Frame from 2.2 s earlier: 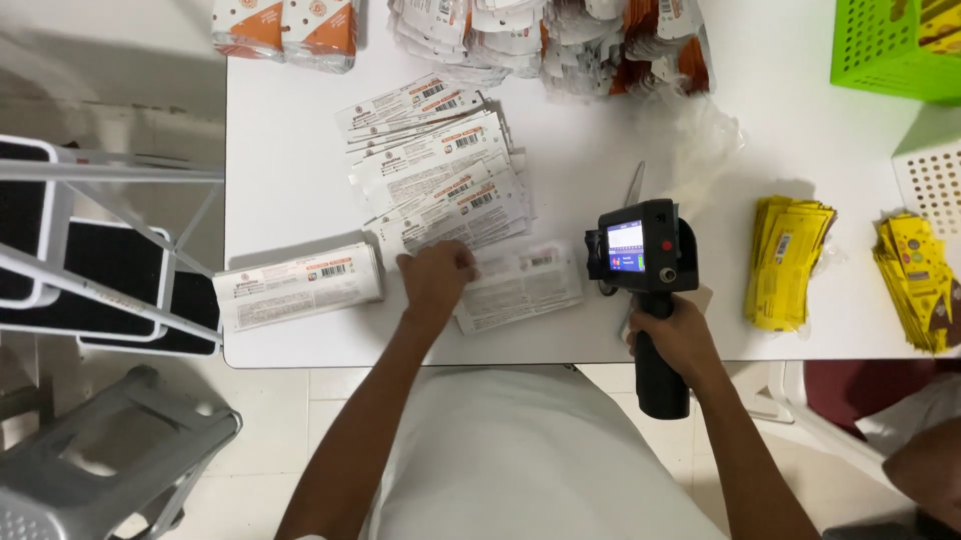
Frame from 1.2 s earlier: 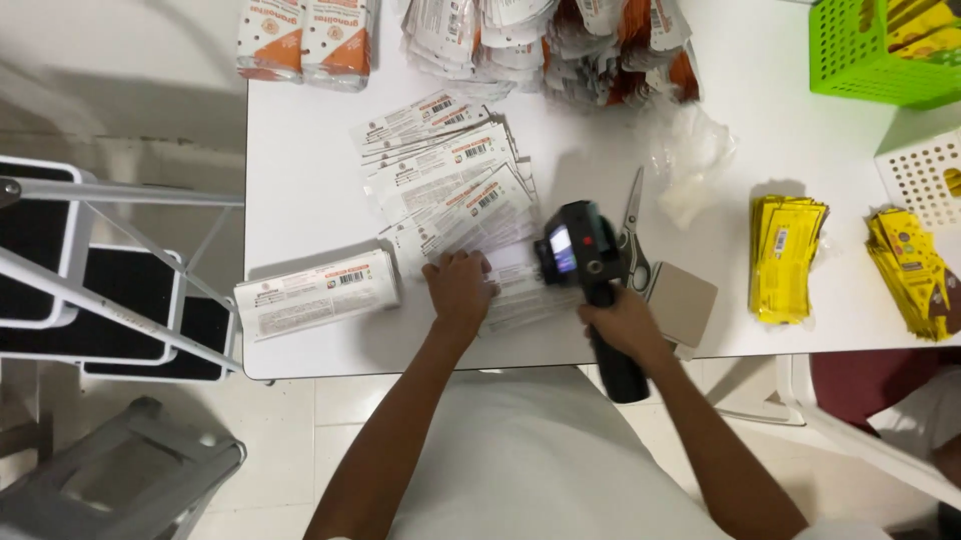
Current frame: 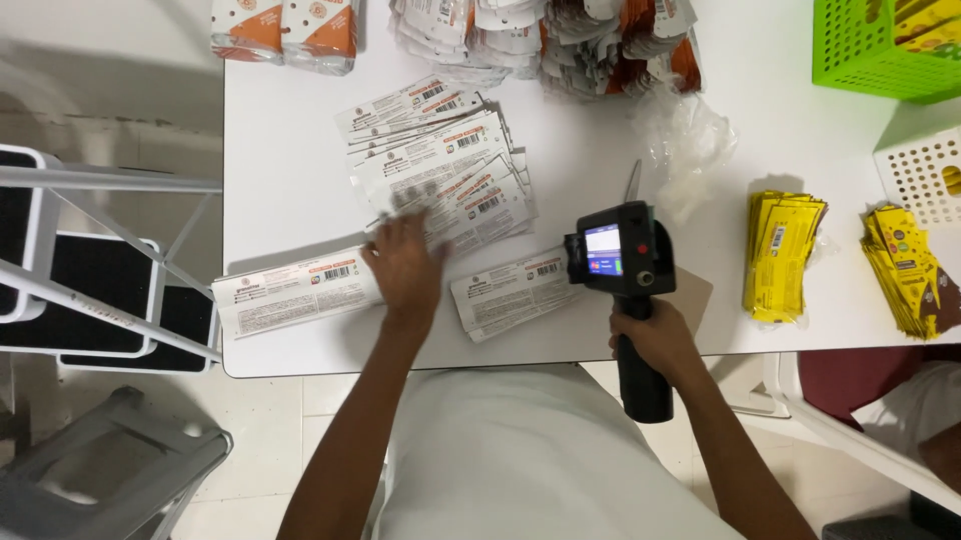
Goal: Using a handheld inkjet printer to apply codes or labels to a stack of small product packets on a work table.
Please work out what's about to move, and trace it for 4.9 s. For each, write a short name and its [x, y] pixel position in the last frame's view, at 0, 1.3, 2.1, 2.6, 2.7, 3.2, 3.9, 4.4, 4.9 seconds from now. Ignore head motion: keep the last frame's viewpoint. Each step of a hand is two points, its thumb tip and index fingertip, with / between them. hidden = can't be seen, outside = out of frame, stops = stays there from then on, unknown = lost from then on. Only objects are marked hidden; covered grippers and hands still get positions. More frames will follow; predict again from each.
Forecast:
black handheld inkjet printer: [628, 288] [633, 269] [624, 264] [572, 282] [594, 272] [605, 278] [592, 280] [654, 274] [635, 283]
white printed packet: hidden hidden [506, 271] [459, 238] [459, 238] hidden hidden hidden hidden
left hand: [452, 249]/[436, 226] [475, 274]/[478, 271] [469, 268]/[466, 261] [487, 289]/[479, 276] [485, 290]/[478, 277] [466, 272]/[456, 255] [504, 322]/[484, 285] outside/[686, 420] [503, 296]/[473, 275]
right hand: [598, 323]/[612, 329] [603, 308]/[619, 310] [593, 303]/[609, 311] [559, 319]/[575, 321] [576, 311]/[594, 314] [587, 319]/[599, 323] [578, 316]/[592, 323] [629, 318]/[620, 288] [607, 313]/[605, 303]

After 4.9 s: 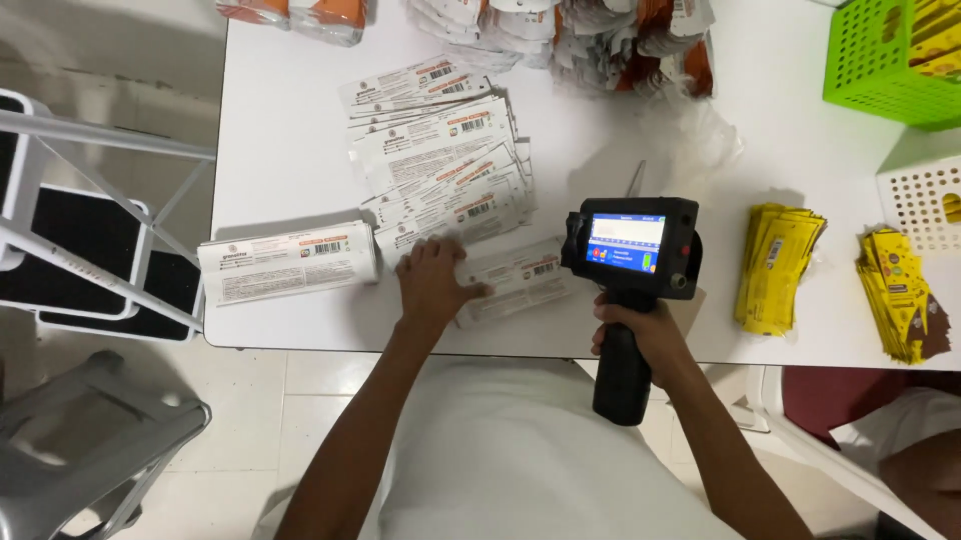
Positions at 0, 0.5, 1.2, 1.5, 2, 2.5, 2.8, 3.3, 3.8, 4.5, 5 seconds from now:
black handheld inkjet printer: [631, 283] [608, 288] [560, 285] [605, 272] [568, 274] [552, 279] [608, 273] [573, 283] [636, 280] [593, 275] [596, 284]
white printed packet: [510, 279] [462, 224] [462, 224] hidden hidden hidden hidden hidden hidden hidden hidden
white printed packet: hidden hidden hidden hidden hidden [493, 284] [494, 259] [466, 231] hidden hidden hidden
white printed packet: hidden hidden hidden hidden hidden hidden hidden [502, 287] [508, 268] hidden hidden
white printed packet: hidden hidden hidden hidden hidden hidden hidden hidden hidden [501, 282] [460, 218]
left hand: [495, 287]/[467, 263] [440, 238]/[425, 217] [481, 281]/[472, 270] [473, 273]/[471, 270] [484, 278]/[474, 250] [488, 292]/[480, 257] [473, 263]/[473, 252] [491, 289]/[474, 264] [477, 264]/[475, 258] [483, 279]/[471, 265] [451, 242]/[443, 226]
right hand: [599, 311]/[598, 302] [578, 317]/[583, 324] [542, 318]/[552, 324] [579, 301]/[589, 308] [541, 304]/[553, 309] [535, 309]/[544, 313] [581, 301]/[589, 305] [555, 313]/[567, 313] [605, 310]/[612, 322] [572, 306]/[582, 313] [571, 316]/[580, 322]

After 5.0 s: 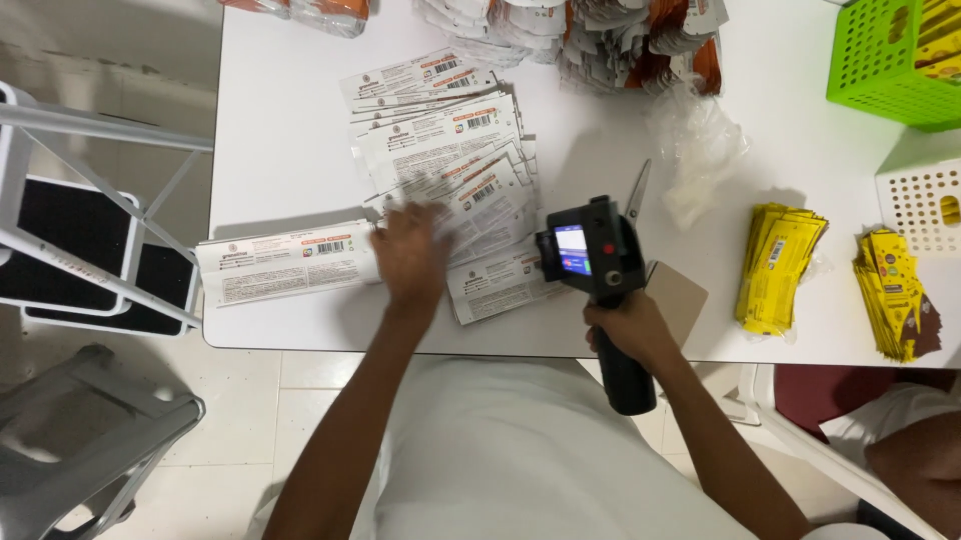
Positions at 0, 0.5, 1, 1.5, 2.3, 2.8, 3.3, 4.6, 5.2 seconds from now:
black handheld inkjet printer: [604, 283] [613, 272] [582, 283] [575, 281] [588, 274] [621, 281] [597, 276] [638, 278] [642, 290]
white printed packet: [503, 283] [506, 272] [468, 217] hidden hidden hidden hidden hidden hidden
white printed packet: hidden hidden hidden hidden [499, 277] [465, 210] [457, 224] hidden hidden
left hand: [454, 239]/[446, 222] [475, 264]/[475, 264] [460, 242]/[453, 229] [481, 267]/[476, 268] [483, 270]/[477, 266] [448, 232]/[440, 222] [479, 269]/[475, 265] [447, 197]/[446, 196] [527, 311]/[524, 247]
right hand: [578, 315]/[587, 322] [586, 302]/[595, 306] [554, 315]/[567, 320] [556, 311]/[565, 312] [565, 307]/[574, 314] [594, 309]/[602, 317] [575, 307]/[582, 312] [612, 309]/[617, 309] [612, 318]/[616, 325]

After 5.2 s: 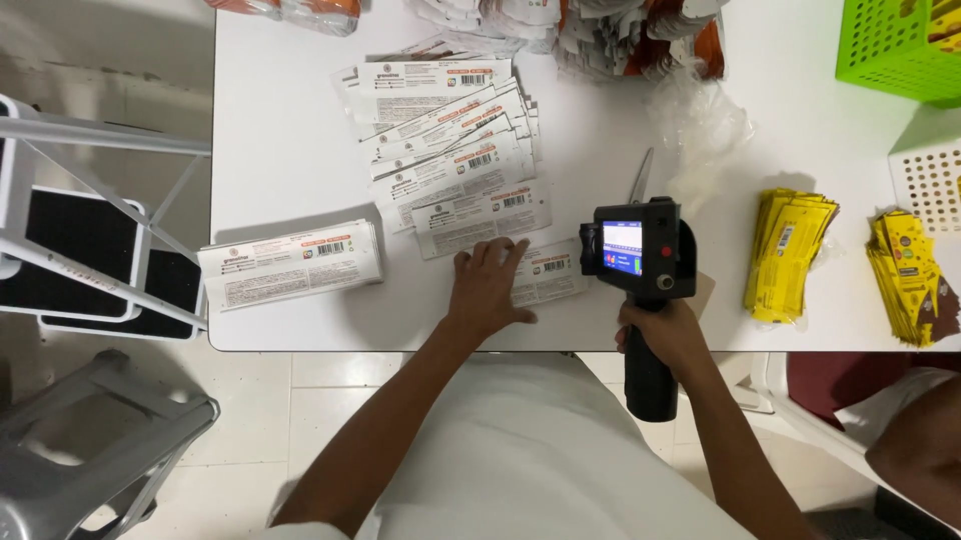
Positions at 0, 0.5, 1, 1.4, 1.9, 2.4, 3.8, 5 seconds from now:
black handheld inkjet printer: [644, 287] [579, 285] [647, 283] [645, 279] [592, 284] [622, 276] [575, 283] [589, 282]
white printed packet: [529, 276] [529, 276] [529, 276] [525, 274] [475, 208] hidden hidden hidden
white printed packet: hidden hidden hidden hidden [508, 279] [482, 218] hidden hidden
left hand: [529, 310]/[525, 245] [496, 295]/[496, 263] outside [493, 274]/[475, 266] [484, 261]/[473, 242] [452, 235]/[446, 220] [483, 266]/[477, 258] [475, 253]/[463, 238]
right hand: [614, 315]/[618, 323] [556, 315]/[566, 324] [620, 309]/[620, 314] [610, 305]/[616, 316] [565, 311]/[579, 319] [593, 307]/[599, 312] [557, 313]/[566, 319] [562, 315]/[574, 320]

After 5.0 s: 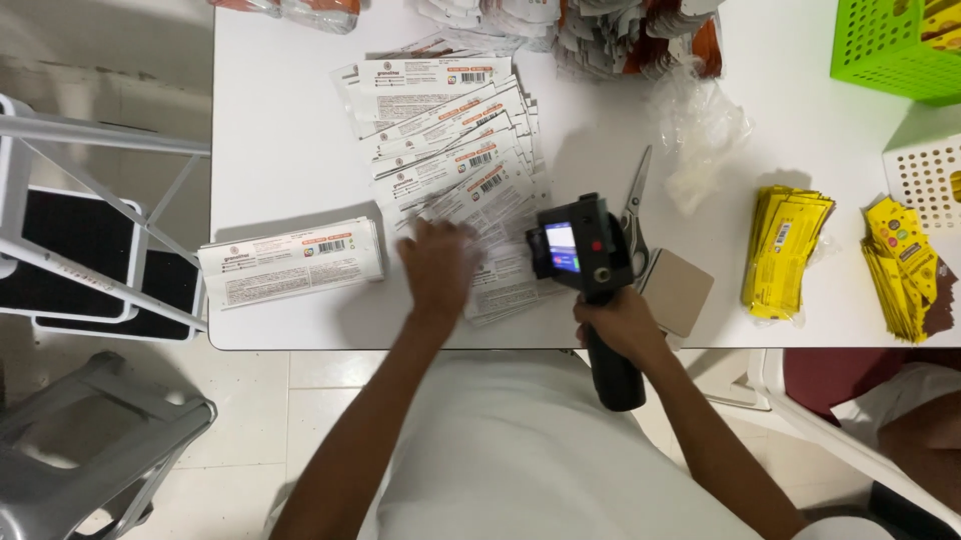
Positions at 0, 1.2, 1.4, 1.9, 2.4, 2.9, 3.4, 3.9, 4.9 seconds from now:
black handheld inkjet printer: [592, 280] [620, 278] [574, 286] [606, 279] [627, 274] [590, 276] [574, 286] [619, 274] [576, 280]
white printed packet: hidden hidden hidden [510, 280] [501, 244] [466, 211] hidden hidden hidden
white printed packet: hidden hidden hidden hidden hidden hidden [504, 280] [468, 208] [452, 180]
left hand: [477, 253]/[465, 238] [451, 236]/[439, 220] [489, 270]/[480, 261] [461, 248]/[450, 232] [457, 247]/[453, 248] [490, 268]/[481, 261] [491, 276]/[481, 264] [441, 237]/[433, 224] [497, 283]/[487, 264]
right hand: [566, 313]/[578, 319] [591, 308]/[598, 316] [555, 315]/[566, 319] [579, 310]/[588, 316] [597, 303]/[605, 309] [568, 308]/[577, 317] [555, 314]/[565, 317] [590, 305]/[601, 312] [561, 312]/[572, 317]

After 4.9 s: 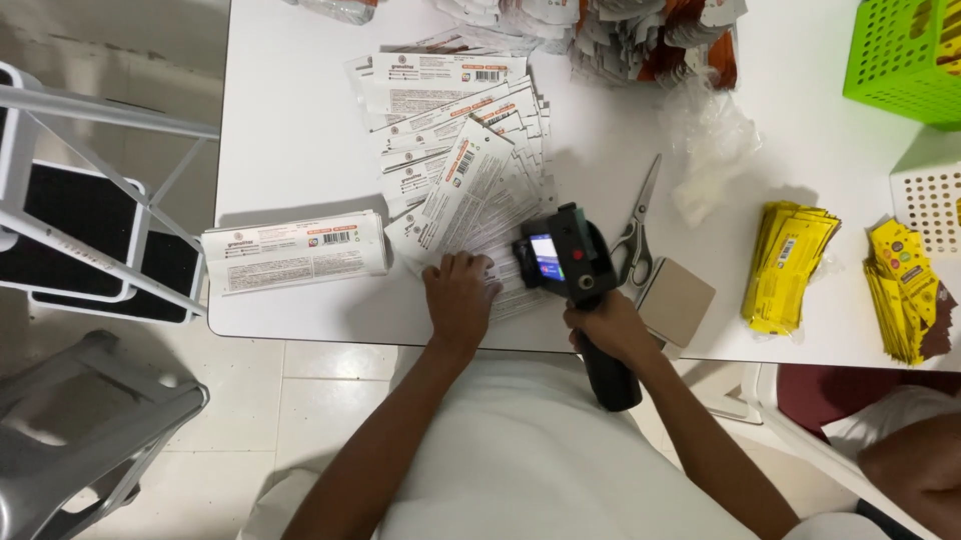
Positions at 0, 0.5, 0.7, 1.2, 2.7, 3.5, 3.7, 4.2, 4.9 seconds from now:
black handheld inkjet printer: [578, 288] [623, 280] [574, 292] [652, 277] [650, 278] [579, 286] [618, 275] [649, 278] [584, 283]
white printed packet: [508, 285] [479, 214] [471, 217] [471, 217] [471, 217] hidden hidden hidden hidden
white printed packet: hidden hidden hidden hidden hidden hidden [516, 279] [520, 276] [462, 207]
left hand: [499, 286]/[489, 267] [463, 253]/[449, 229] [498, 286]/[489, 266] [492, 281]/[489, 277] [519, 276]/[499, 265] [491, 272]/[486, 268] [488, 267]/[485, 266] [482, 263]/[483, 263] [492, 260]/[487, 252]
right hand: [562, 319]/[572, 324] [594, 312]/[603, 320] [554, 320]/[568, 320] [624, 306]/[629, 312] [624, 315]/[623, 304] [560, 316]/[569, 316] [595, 305]/[602, 310] [621, 309]/[623, 314] [561, 313]/[569, 315]

